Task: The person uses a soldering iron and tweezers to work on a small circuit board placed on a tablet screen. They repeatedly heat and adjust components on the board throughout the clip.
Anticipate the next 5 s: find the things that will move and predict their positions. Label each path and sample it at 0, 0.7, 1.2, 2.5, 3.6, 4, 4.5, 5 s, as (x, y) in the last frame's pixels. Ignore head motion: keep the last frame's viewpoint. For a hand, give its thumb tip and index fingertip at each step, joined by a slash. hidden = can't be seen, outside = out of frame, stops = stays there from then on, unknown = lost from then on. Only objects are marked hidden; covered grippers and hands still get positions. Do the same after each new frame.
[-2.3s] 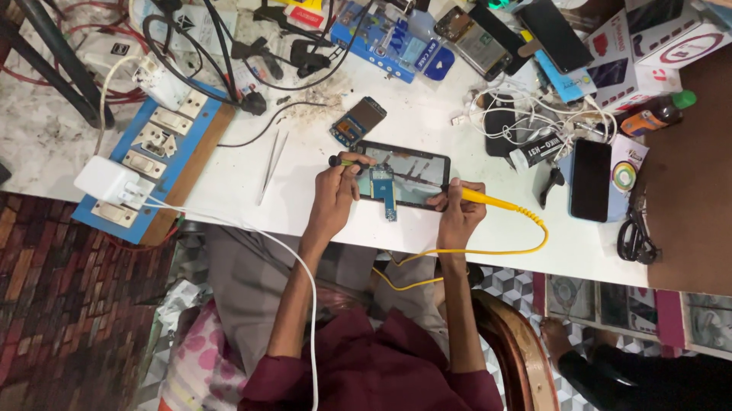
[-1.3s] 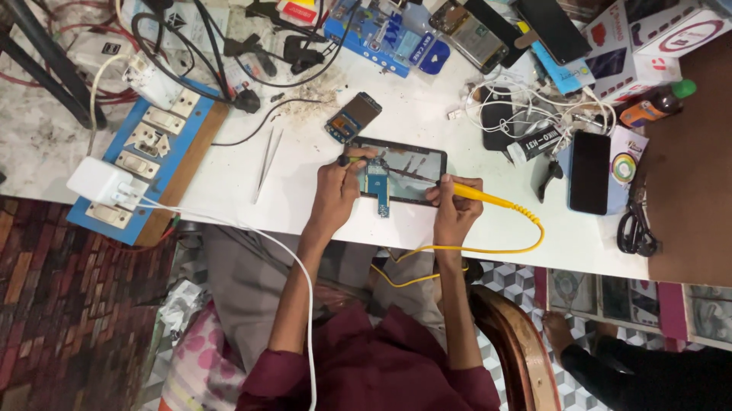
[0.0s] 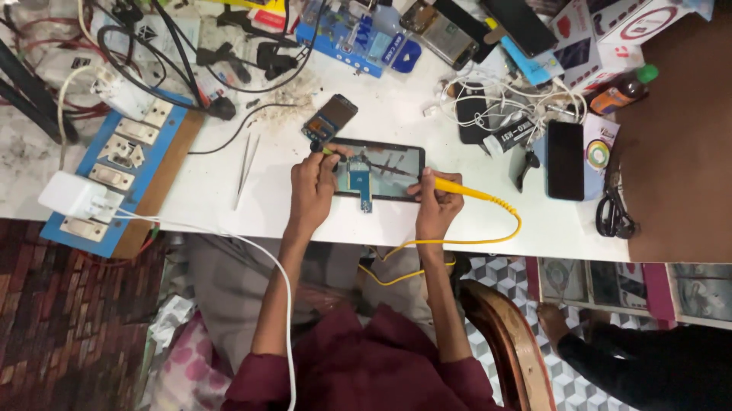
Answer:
yellow soldering iron: (446, 185) (452, 184) (449, 181) (434, 188) (455, 204) (447, 229) (440, 231) (447, 218)
small blue circuit board: (360, 183) (360, 183) (360, 183) (360, 183) (360, 183) (360, 183) (366, 178) (376, 169)
left hand: (334, 153)/(345, 155) (331, 143)/(341, 140) (332, 149)/(343, 149) (327, 150)/(338, 149) (331, 147)/(341, 147) (328, 150)/(339, 146) (334, 157)/(348, 152) (339, 152)/(348, 153)
right hand: (429, 168)/(429, 175) (436, 169)/(435, 176) (431, 167)/(432, 170) (415, 172)/(420, 179) (438, 188)/(443, 193) (425, 215)/(433, 217) (418, 215)/(428, 217) (426, 206)/(437, 204)

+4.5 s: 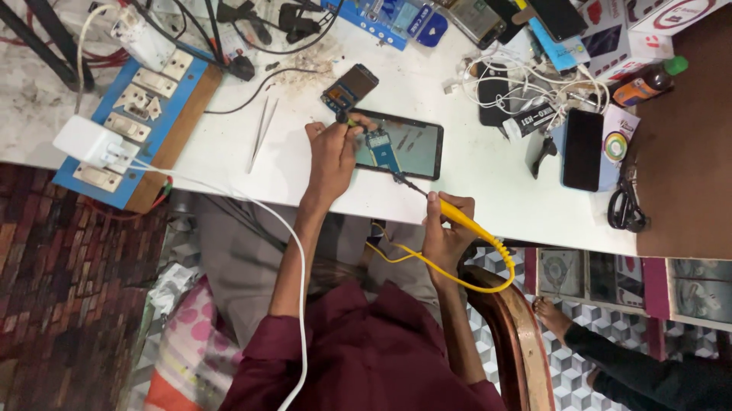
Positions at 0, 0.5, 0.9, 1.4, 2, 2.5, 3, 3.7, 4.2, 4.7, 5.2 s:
yellow soldering iron: (453, 212) (461, 199) (499, 183) (491, 185) (496, 187) (491, 192) (486, 197) (491, 198) (489, 198) (492, 187) (486, 195)
green and black screwdriver: (349, 121) (350, 118) (341, 115) (343, 119) (345, 116) (368, 134) hidden hidden hidden hidden (348, 127)
left hand: (352, 130)/(366, 125) (358, 125)/(366, 127) (351, 121)/(364, 121) (353, 122)/(365, 124) (358, 119)/(368, 118) (388, 129)/(403, 123) (643, 379)/(723, 376) outside (654, 402)/outside (425, 167)/(444, 166) (353, 124)/(364, 121)
right hand: (432, 195)/(442, 198) (442, 186)/(453, 185) (489, 164)/(485, 170) (480, 166)/(476, 175) (487, 167)/(480, 180) (480, 172)/(477, 182) (474, 176)/(474, 186) (479, 176)/(480, 186) (477, 176)/(477, 184) stops

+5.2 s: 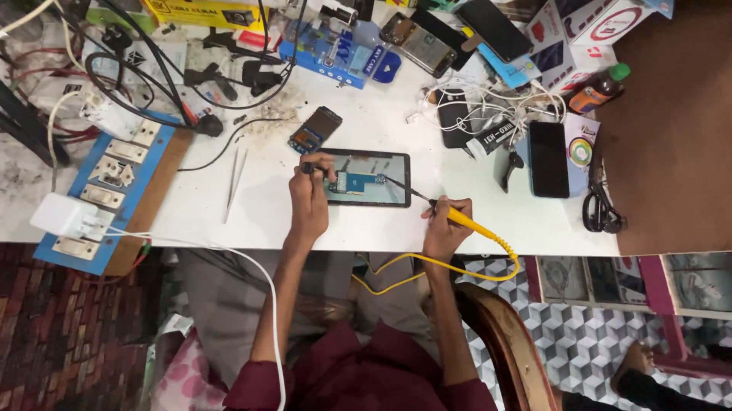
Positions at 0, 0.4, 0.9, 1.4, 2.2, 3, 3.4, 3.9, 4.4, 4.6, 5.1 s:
yellow soldering iron: (459, 217) (463, 215) (474, 209) (469, 207) (456, 196) (450, 169) (487, 201) (473, 199) stops
green and black screwdriver: (315, 170) (309, 173) (302, 177) stops
left hand: (317, 168)/(330, 162) (310, 172)/(324, 165) (303, 175)/(320, 170) (301, 175)/(319, 170) (302, 175)/(321, 172) (301, 177)/(320, 175) stops
right hand: (444, 196)/(445, 208) (447, 193)/(447, 207) (462, 191)/(459, 202) (458, 189)/(454, 201) (439, 178)/(445, 195) (428, 163)/(437, 176) (481, 181)/(466, 189) (466, 180)/(457, 196) (458, 178)/(451, 194) stops

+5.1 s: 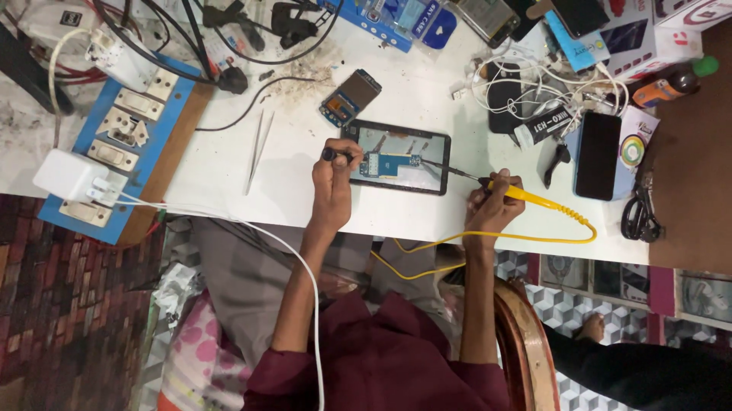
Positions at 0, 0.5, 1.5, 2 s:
yellow soldering iron: (515, 193) (506, 196) (530, 189) (526, 192)
right hand: (507, 170)/(494, 184) (494, 173)/(492, 189) (514, 172)/(515, 166) (529, 181)/(504, 184)

